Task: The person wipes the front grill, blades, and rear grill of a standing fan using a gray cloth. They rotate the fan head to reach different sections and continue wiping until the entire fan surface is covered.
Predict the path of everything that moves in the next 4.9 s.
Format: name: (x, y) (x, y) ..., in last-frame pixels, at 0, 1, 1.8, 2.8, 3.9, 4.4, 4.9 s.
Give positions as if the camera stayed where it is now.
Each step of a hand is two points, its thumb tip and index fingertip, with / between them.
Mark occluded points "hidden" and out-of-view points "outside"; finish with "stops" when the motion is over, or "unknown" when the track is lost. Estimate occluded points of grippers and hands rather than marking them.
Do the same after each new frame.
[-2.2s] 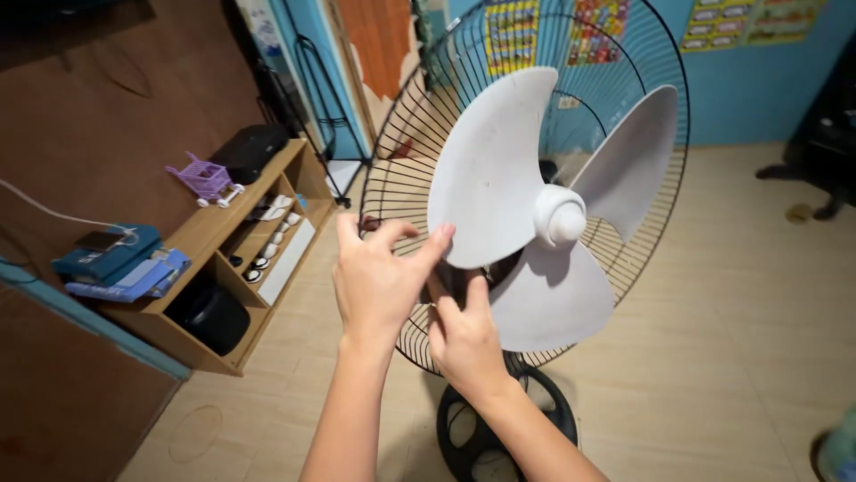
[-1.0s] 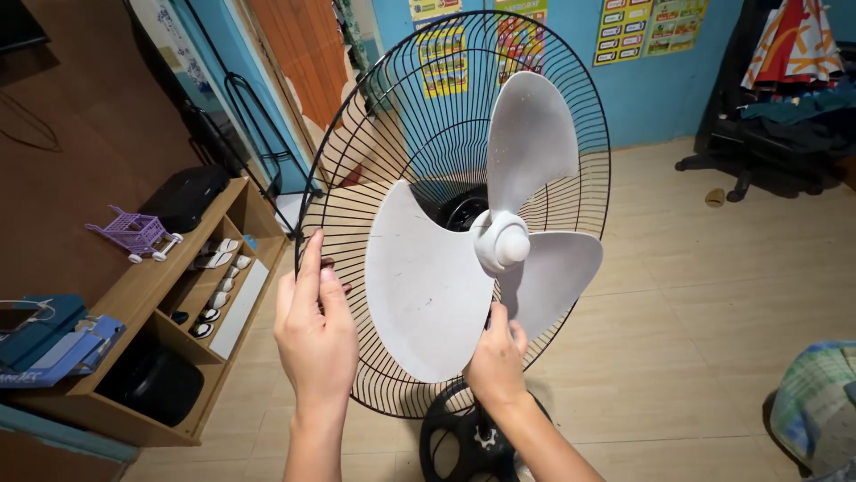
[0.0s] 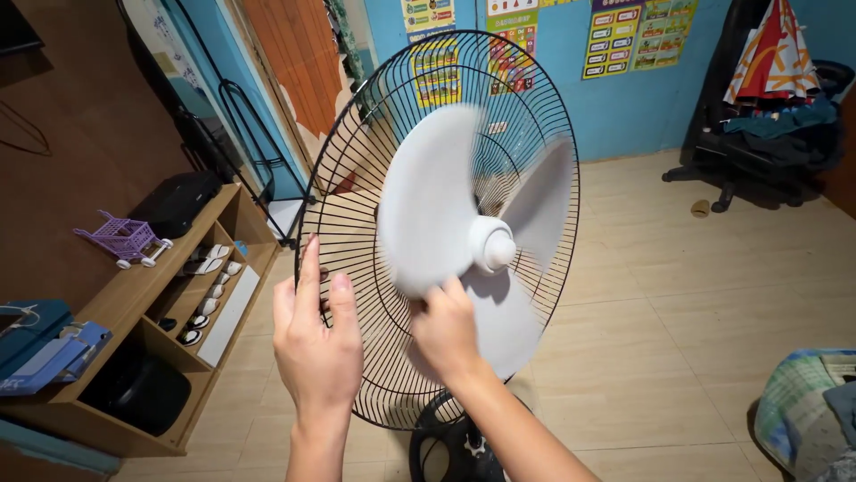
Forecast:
gray cloth: (419, 271) (415, 244) (431, 314) (411, 221) (410, 389) (450, 389) (517, 403)
black standing fan with white blades: (463, 250) (465, 258) (463, 257) (457, 253) (481, 267) stops
left hand: (343, 279)/(313, 244) (340, 279)/(311, 242) (328, 275)/(305, 241) (329, 277)/(305, 239) (342, 340)/(333, 320) (415, 391)/(405, 365) (462, 388)/(464, 383)
right hand: (412, 295)/(412, 287) (418, 274)/(408, 256) (414, 307)/(412, 295) (415, 249)/(405, 226) (432, 378)/(421, 338) (477, 353)/(462, 354) (530, 291)/(509, 298)

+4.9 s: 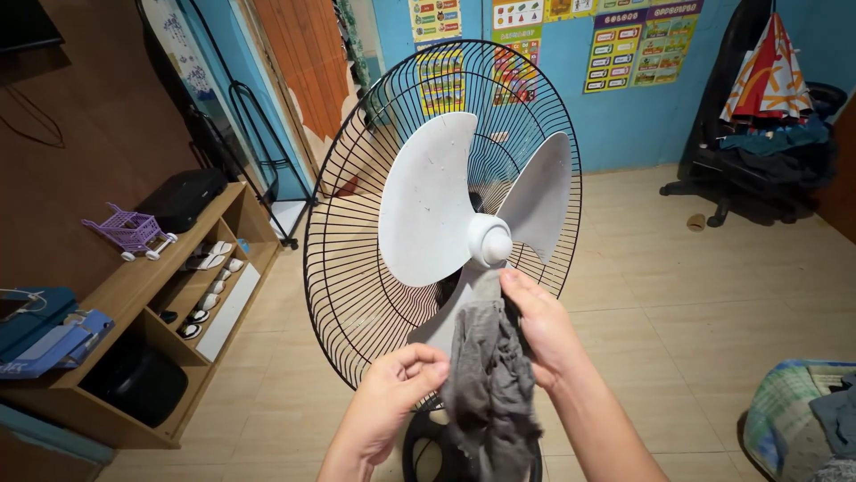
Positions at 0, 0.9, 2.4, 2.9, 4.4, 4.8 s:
gray cloth: (490, 375) (465, 349) hidden hidden hidden hidden
black standing fan with white blades: (465, 246) (465, 246) (442, 229) (448, 230) (444, 229) (440, 226)
left hand: (441, 362)/(444, 359) (358, 311)/(338, 289) (317, 283)/(314, 230) (309, 279)/(308, 228) (332, 261)/(296, 226) (338, 262)/(292, 225)
right hand: (505, 273)/(486, 280) (483, 302)/(443, 300) (407, 328)/(398, 296) (439, 324)/(453, 299) (445, 327)/(459, 302) (395, 309)/(381, 285)

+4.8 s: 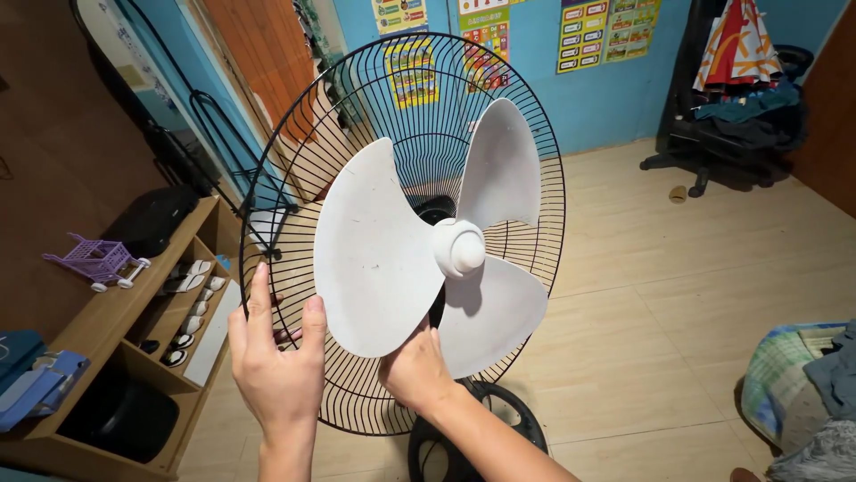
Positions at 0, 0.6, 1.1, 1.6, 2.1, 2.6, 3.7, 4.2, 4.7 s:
gray cloth: hidden hidden hidden hidden (311, 333) (341, 391) (557, 159) (531, 34) (468, 82)
black standing fan with white blades: (431, 250) (433, 256) (431, 257) (427, 262) (425, 265) (428, 265) (485, 207) (485, 207) (495, 177)
left hand: (318, 302)/(260, 267) (313, 302)/(266, 268) (302, 304)/(260, 268) (296, 308)/(257, 270) (274, 318)/(255, 275) (277, 313)/(259, 271) (461, 246)/(442, 223) (538, 191)/(510, 164) (566, 94)/(496, 81)
right hand: (389, 340)/(370, 315) (402, 367)/(393, 331) (386, 322)/(372, 297) (404, 363)/(418, 331) (324, 406)/(286, 352) (366, 447)/(314, 406) (577, 152)/(559, 100) (546, 25)/outside (492, 76)/(447, 69)

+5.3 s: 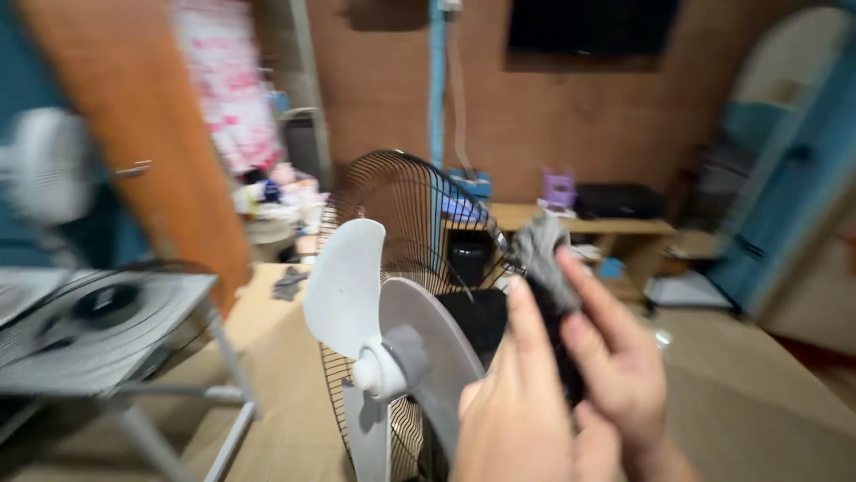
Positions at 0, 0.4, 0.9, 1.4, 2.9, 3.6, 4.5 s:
gray cloth: (546, 274) (484, 186) (551, 255) (429, 148) (444, 131) (450, 129) (449, 142)
black standing fan with white blades: (428, 341) (483, 322) (512, 305) (531, 314) (514, 294) (501, 299) (485, 314)
left hand: (583, 413)/(497, 290) (537, 356)/(498, 271) (552, 322)/(511, 249) (557, 357)/(509, 315) (499, 294)/(488, 333) (460, 293)/(451, 355) (430, 310)/(434, 383)
right hand: (567, 325)/(561, 266) (505, 193)/(481, 165) (565, 263)/(568, 235) (441, 143)/(425, 123) (454, 139)/(444, 115) (469, 133)/(454, 113) (467, 158)/(461, 133)

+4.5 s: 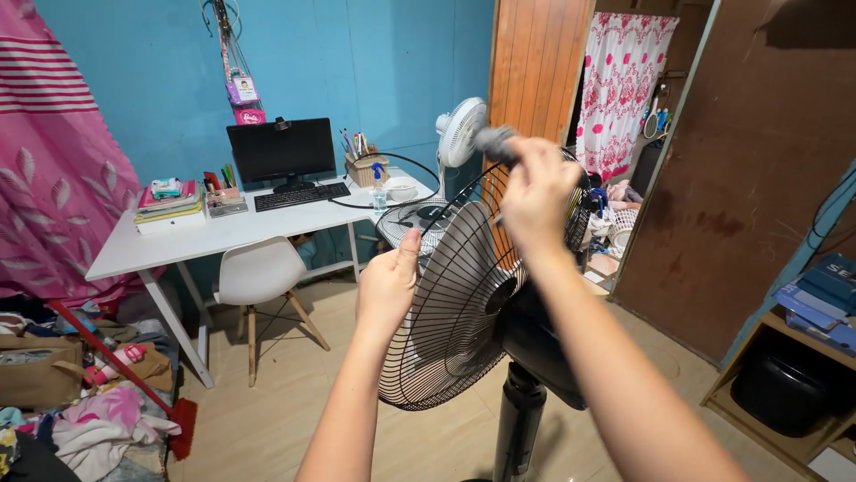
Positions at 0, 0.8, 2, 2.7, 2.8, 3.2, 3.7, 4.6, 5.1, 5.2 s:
gray cloth: (496, 145) (515, 242) (567, 243) (531, 175) (551, 152) (408, 269) (472, 176) (497, 169) (447, 161) (444, 164)
black standing fan with white blades: (498, 305) (512, 296) (527, 291) (513, 292) (510, 291) (501, 297) (491, 305) (485, 309) (475, 298) (472, 297)
left hand: (412, 233)/(404, 284) (405, 233)/(397, 280) (410, 236)/(401, 283) (412, 234)/(405, 284) (413, 235)/(406, 284) (404, 245)/(421, 268) (371, 315)/(390, 341) (368, 323)/(387, 355) (369, 338)/(395, 364) (370, 339)/(395, 366)
right hand: (518, 165)/(510, 141) (520, 263)/(525, 243) (582, 229)/(585, 219) (554, 195)/(551, 168) (565, 172)/(563, 150) (439, 300)/(422, 259) (493, 197)/(487, 166) (517, 189)/(514, 158) (467, 175)/(460, 153) (464, 183)/(455, 157)

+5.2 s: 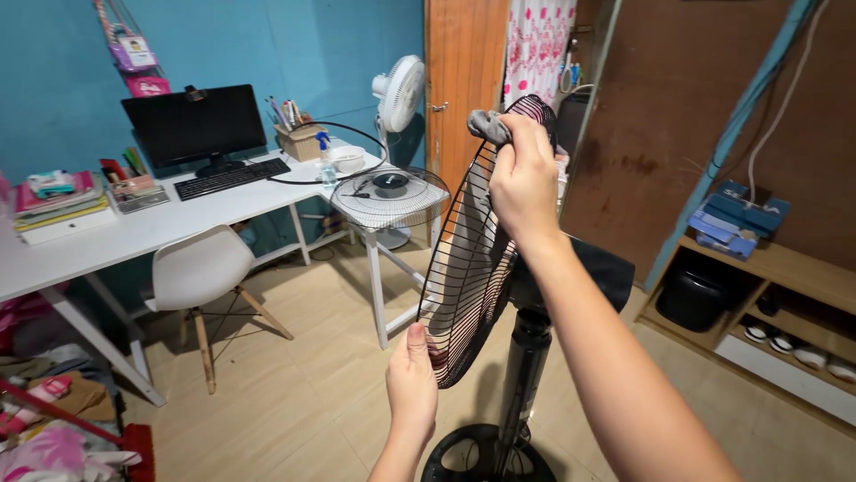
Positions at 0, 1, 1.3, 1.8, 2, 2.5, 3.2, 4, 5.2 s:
gray cloth: (488, 129) (473, 251) (438, 310) (486, 291) (478, 326) (500, 272) (474, 342) (499, 376) (514, 337)
black standing fan with white blades: (511, 265) (517, 272) (511, 273) (512, 271) (517, 275) (521, 275) (518, 274) (535, 283) (581, 265)
left hand: (413, 324)/(437, 347) (410, 313)/(433, 333) (409, 312)/(437, 320) (407, 309)/(429, 330) (408, 307)/(430, 332) (407, 306)/(430, 326) (408, 308)/(429, 333) (426, 326)/(417, 299) (505, 294)/(531, 240)
right hand: (511, 148)/(501, 120) (479, 286)/(483, 246) (457, 327)/(453, 290) (480, 321)/(493, 290) (472, 341)/(484, 316) (497, 301)/(513, 268) (462, 361)/(479, 339) (507, 367)/(510, 346) (510, 350)/(513, 332)

